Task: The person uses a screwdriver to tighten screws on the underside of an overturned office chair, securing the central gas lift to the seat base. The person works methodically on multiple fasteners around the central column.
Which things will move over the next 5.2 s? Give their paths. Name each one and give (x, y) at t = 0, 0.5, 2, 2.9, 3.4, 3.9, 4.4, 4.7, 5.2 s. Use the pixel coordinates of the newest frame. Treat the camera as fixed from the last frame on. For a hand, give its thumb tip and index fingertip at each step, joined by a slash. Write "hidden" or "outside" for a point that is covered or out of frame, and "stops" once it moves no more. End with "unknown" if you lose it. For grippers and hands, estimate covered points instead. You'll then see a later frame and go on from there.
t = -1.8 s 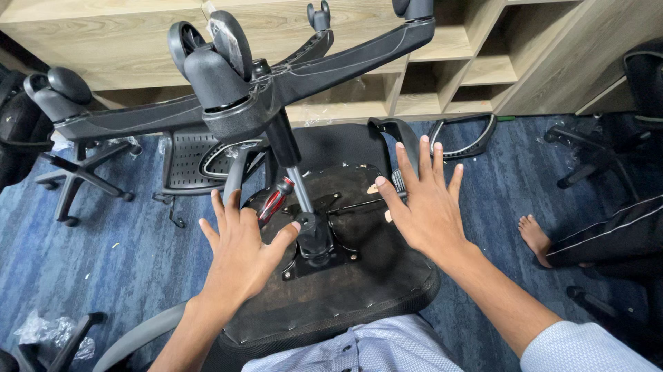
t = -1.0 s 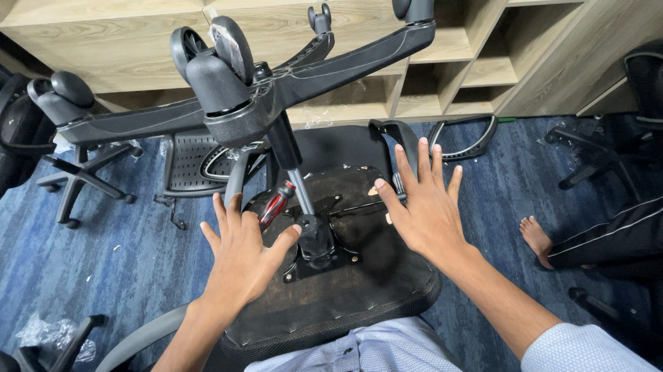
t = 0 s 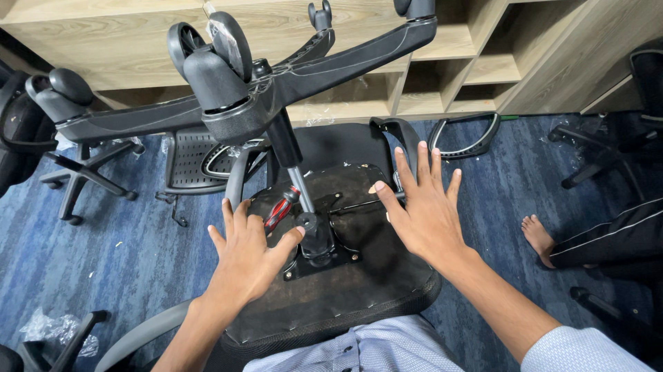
red and black screwdriver: (278, 212) (281, 211) (360, 211) (360, 210) (358, 209) (355, 211) (350, 214) (347, 212) (352, 216)
left hand: (297, 235)/(259, 229) (287, 227)/(271, 239) (357, 274)/(355, 256) (356, 271)/(354, 259) (358, 256)/(355, 251) (361, 255)/(353, 255) stops
right hand: (379, 188)/(403, 149) (384, 191)/(399, 169) (345, 192)/(350, 175) (348, 196)/(351, 178) (344, 197)/(348, 178) (340, 198)/(345, 176) (334, 202)/(337, 179) (328, 194)/(335, 177) (340, 198)/(336, 183)

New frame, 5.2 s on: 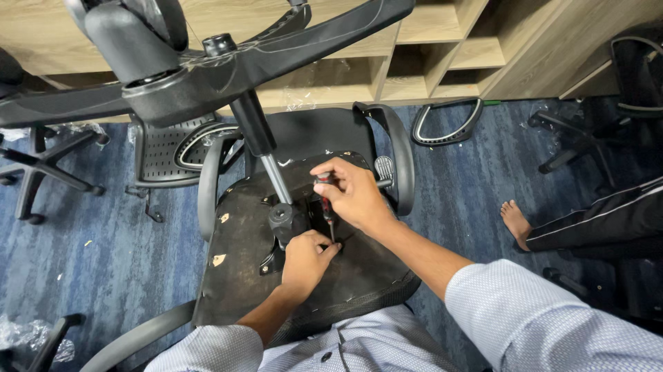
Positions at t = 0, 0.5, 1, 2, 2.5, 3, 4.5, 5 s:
left hand: (337, 247)/(330, 246) (335, 245)/(330, 244) (334, 244)/(329, 243) (332, 249)/(328, 243) (333, 265)/(331, 238) (331, 267)/(327, 239) (339, 273)/(322, 225) (338, 272)/(323, 229)
right hand: (316, 188)/(312, 173) (299, 181)/(304, 170) (306, 179)/(310, 168) (306, 175)/(303, 167) (302, 172)/(305, 161) (300, 171)/(308, 165) (317, 165)/(318, 156) (312, 167)/(313, 156)

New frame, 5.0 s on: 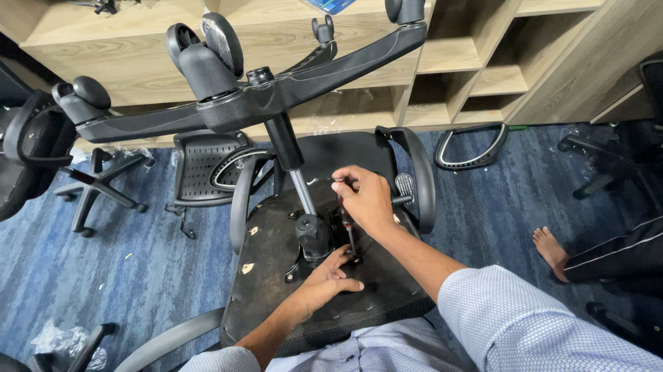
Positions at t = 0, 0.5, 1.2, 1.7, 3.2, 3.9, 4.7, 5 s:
right hand: (336, 185)/(337, 175) (329, 185)/(336, 177) (329, 185)/(329, 176) (332, 184)/(336, 178) (335, 180)/(336, 172) (328, 187)/(330, 178) (324, 189)/(324, 183) (318, 188)/(326, 180)

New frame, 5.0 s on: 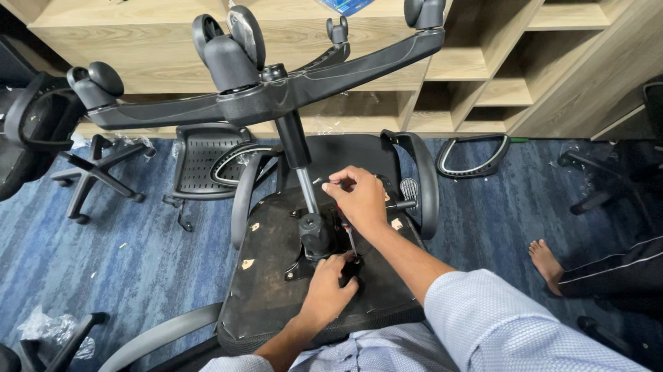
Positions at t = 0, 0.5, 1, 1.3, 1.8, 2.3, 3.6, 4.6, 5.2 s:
right hand: (326, 187)/(334, 179) (328, 190)/(333, 180) (329, 185)/(333, 179) (335, 186)/(338, 178) (340, 183)/(349, 173) (335, 185)/(341, 174) (325, 187)/(324, 180) (338, 184)/(338, 174) (339, 183)/(339, 176)

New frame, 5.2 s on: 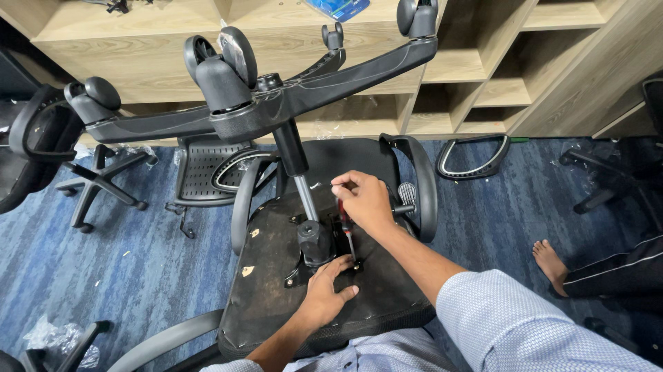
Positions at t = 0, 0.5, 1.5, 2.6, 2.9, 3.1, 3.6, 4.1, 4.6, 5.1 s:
left hand: (355, 291)/(349, 256) (355, 291)/(349, 256) (353, 287)/(355, 263) stops
right hand: (336, 189)/(335, 183) (331, 192)/(341, 184) (337, 193)/(345, 181) (334, 197)/(343, 180) (331, 197)/(339, 180) (332, 201)/(342, 186) (330, 201)/(339, 184) (331, 202)/(338, 183) (334, 201)/(344, 180) (323, 206)/(329, 185)

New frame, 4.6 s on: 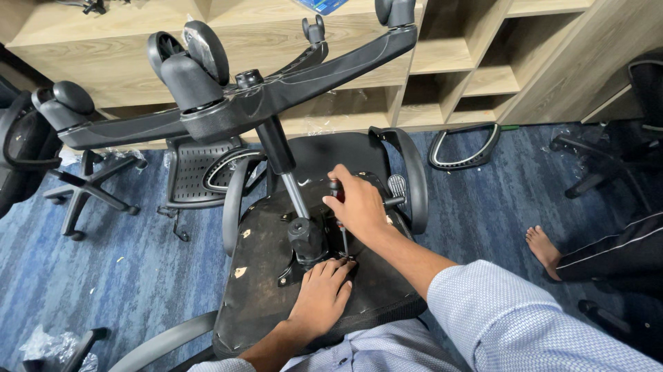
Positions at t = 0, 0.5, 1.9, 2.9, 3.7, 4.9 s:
right hand: (326, 198)/(335, 177) (315, 204)/(320, 183) (322, 200)/(324, 180) (318, 193)/(323, 185) (323, 186)/(322, 180) (330, 185)/(329, 180)

